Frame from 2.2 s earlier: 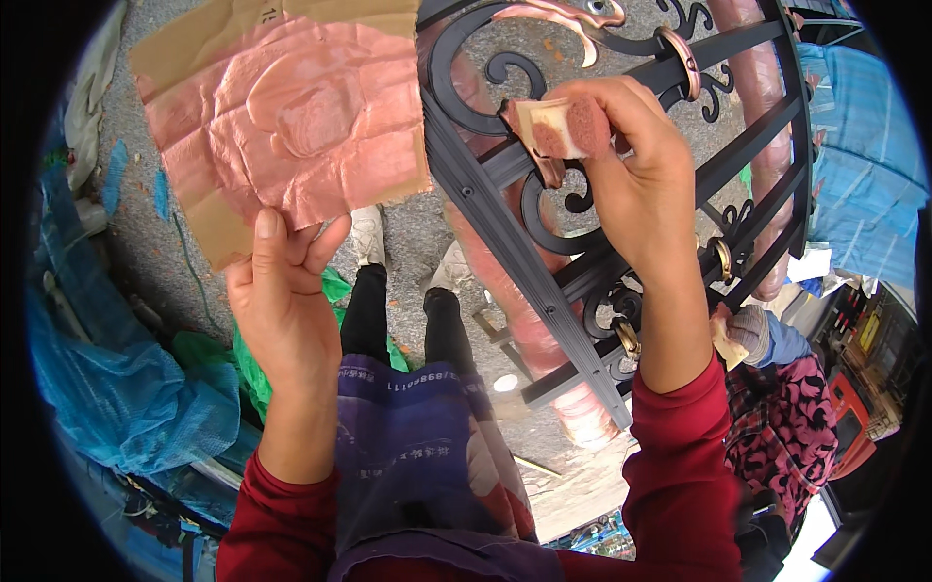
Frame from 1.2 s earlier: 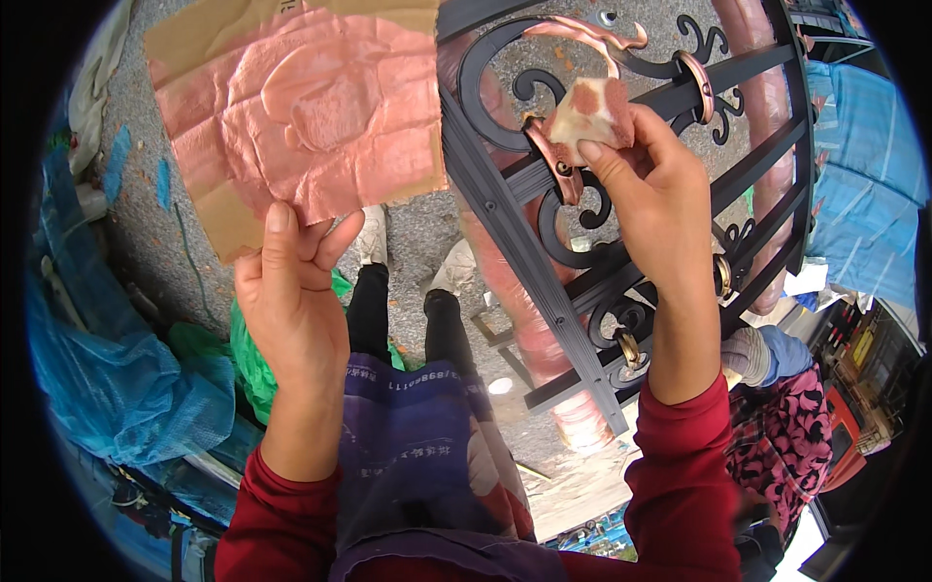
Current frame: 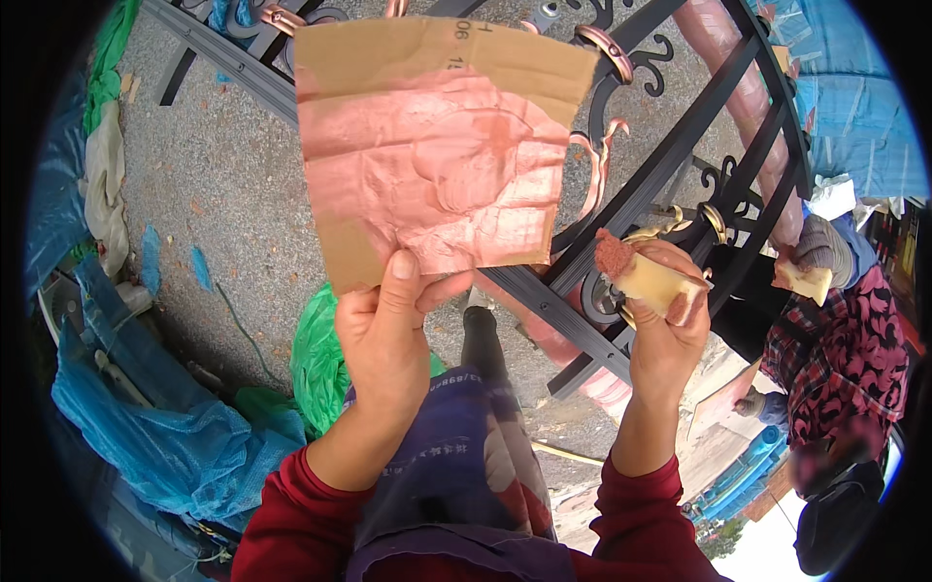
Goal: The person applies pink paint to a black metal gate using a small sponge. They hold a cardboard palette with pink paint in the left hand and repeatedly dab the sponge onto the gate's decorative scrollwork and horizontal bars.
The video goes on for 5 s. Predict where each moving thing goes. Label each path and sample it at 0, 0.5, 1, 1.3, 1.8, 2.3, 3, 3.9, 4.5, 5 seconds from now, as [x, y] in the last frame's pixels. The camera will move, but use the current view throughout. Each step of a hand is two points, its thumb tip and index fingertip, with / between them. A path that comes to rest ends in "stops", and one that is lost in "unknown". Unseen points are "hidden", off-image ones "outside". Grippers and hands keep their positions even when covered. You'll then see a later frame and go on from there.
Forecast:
cardboard palette with pink paint: [434, 153] [623, 208] [618, 187] [577, 147] [514, 161] [482, 178] [480, 183] [494, 176] [511, 203] [518, 205]
small yellow sponge stained pink: [650, 276] [633, 284] [687, 281] [698, 240] [624, 231] [618, 250] [603, 275] [671, 203] [682, 221] [679, 220]
left hand: [398, 259]/[422, 244] [582, 281]/[591, 273] [593, 249]/[594, 232] [551, 215]/[563, 209] [487, 228]/[497, 213] [458, 238]/[468, 224] [455, 244]/[466, 235] [471, 231]/[479, 218] [484, 263]/[492, 246] [492, 263]/[496, 246]
right hand: [631, 289]/[647, 258] [647, 289]/[655, 261] [696, 283]/[697, 265] [701, 247]/[702, 238] [643, 233]/[643, 218] [630, 256]/[625, 238] [622, 281]/[613, 262] [667, 219]/[672, 204] [682, 237]/[684, 228] [689, 231]/[691, 218]

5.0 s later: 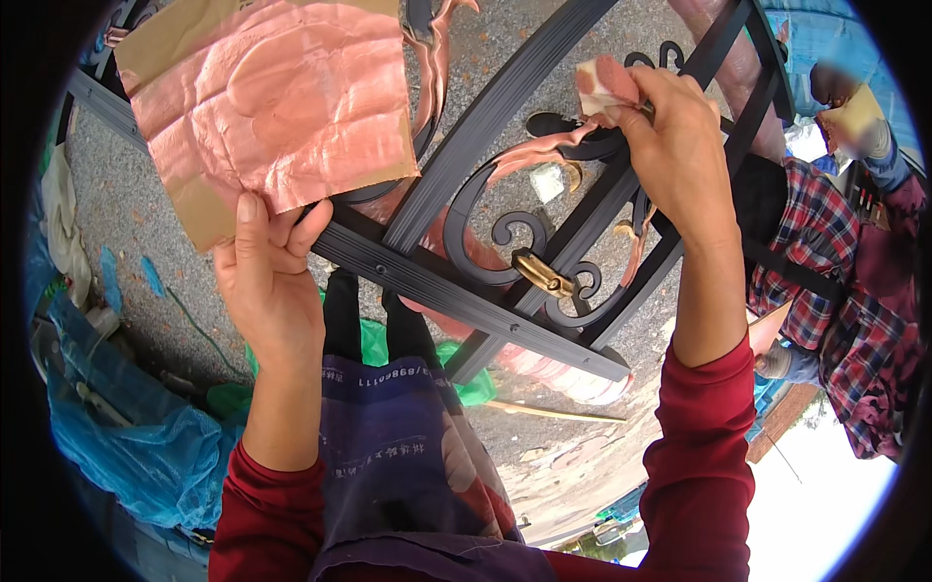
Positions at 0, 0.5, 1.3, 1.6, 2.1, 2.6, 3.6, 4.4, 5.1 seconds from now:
cardboard palette with pink paint: [271, 105] [257, 89] [250, 103] [240, 108] [235, 107] [219, 110] [142, 115] [156, 117] [209, 102]
small yellow sponge stained pink: [606, 87] [614, 79] [583, 175] [584, 185] [595, 168] [539, 187] [441, 201] [555, 31] [635, 233]
left hand: [241, 202]/[252, 175] [225, 191]/[241, 161] [219, 198]/[232, 169] [212, 202]/[225, 175] [202, 198]/[217, 171] [189, 207]/[199, 178] [121, 219]/[134, 190] [129, 229]/[146, 189] [165, 255]/[204, 216]
right hand: [628, 103]/[630, 84] [621, 105]/[630, 98] [618, 182]/[594, 154] [618, 184]/[582, 160] [617, 180]/[589, 142] [578, 192]/[544, 155] [482, 201]/[449, 163] [577, 58]/[590, 43] [587, 273]/[610, 185]

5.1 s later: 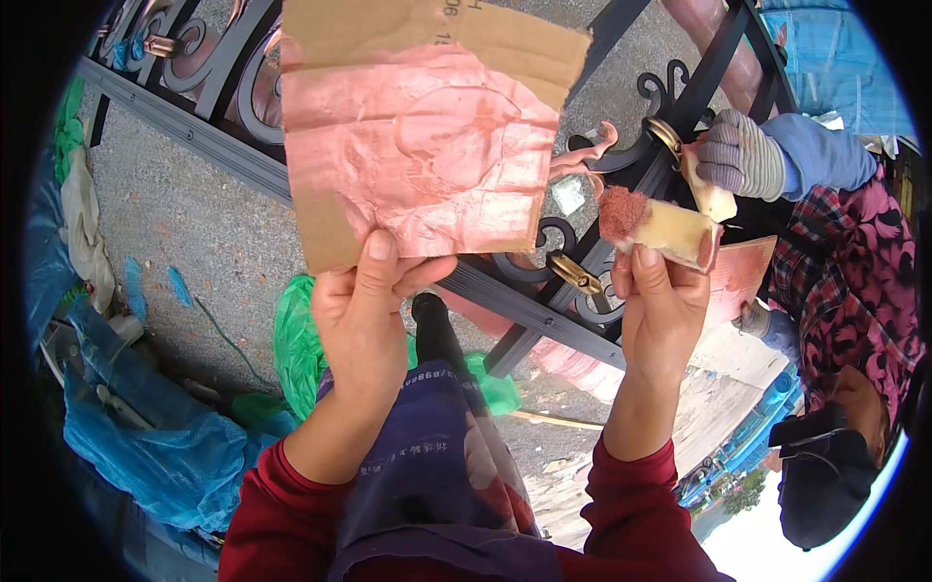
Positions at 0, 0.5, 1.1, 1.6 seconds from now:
cardboard palette with pink paint: [419, 134] [497, 199] [314, 211] [285, 254]
small yellow sponge stained pink: [660, 230] [575, 253] [612, 273] [576, 268]
left hand: [375, 234]/[402, 211] [456, 304]/[473, 281] [295, 301]/[311, 284] [281, 327]/[288, 313]
right hand: [640, 248]/[646, 207] [592, 267]/[588, 228] [615, 284]/[618, 264] [593, 281]/[584, 262]

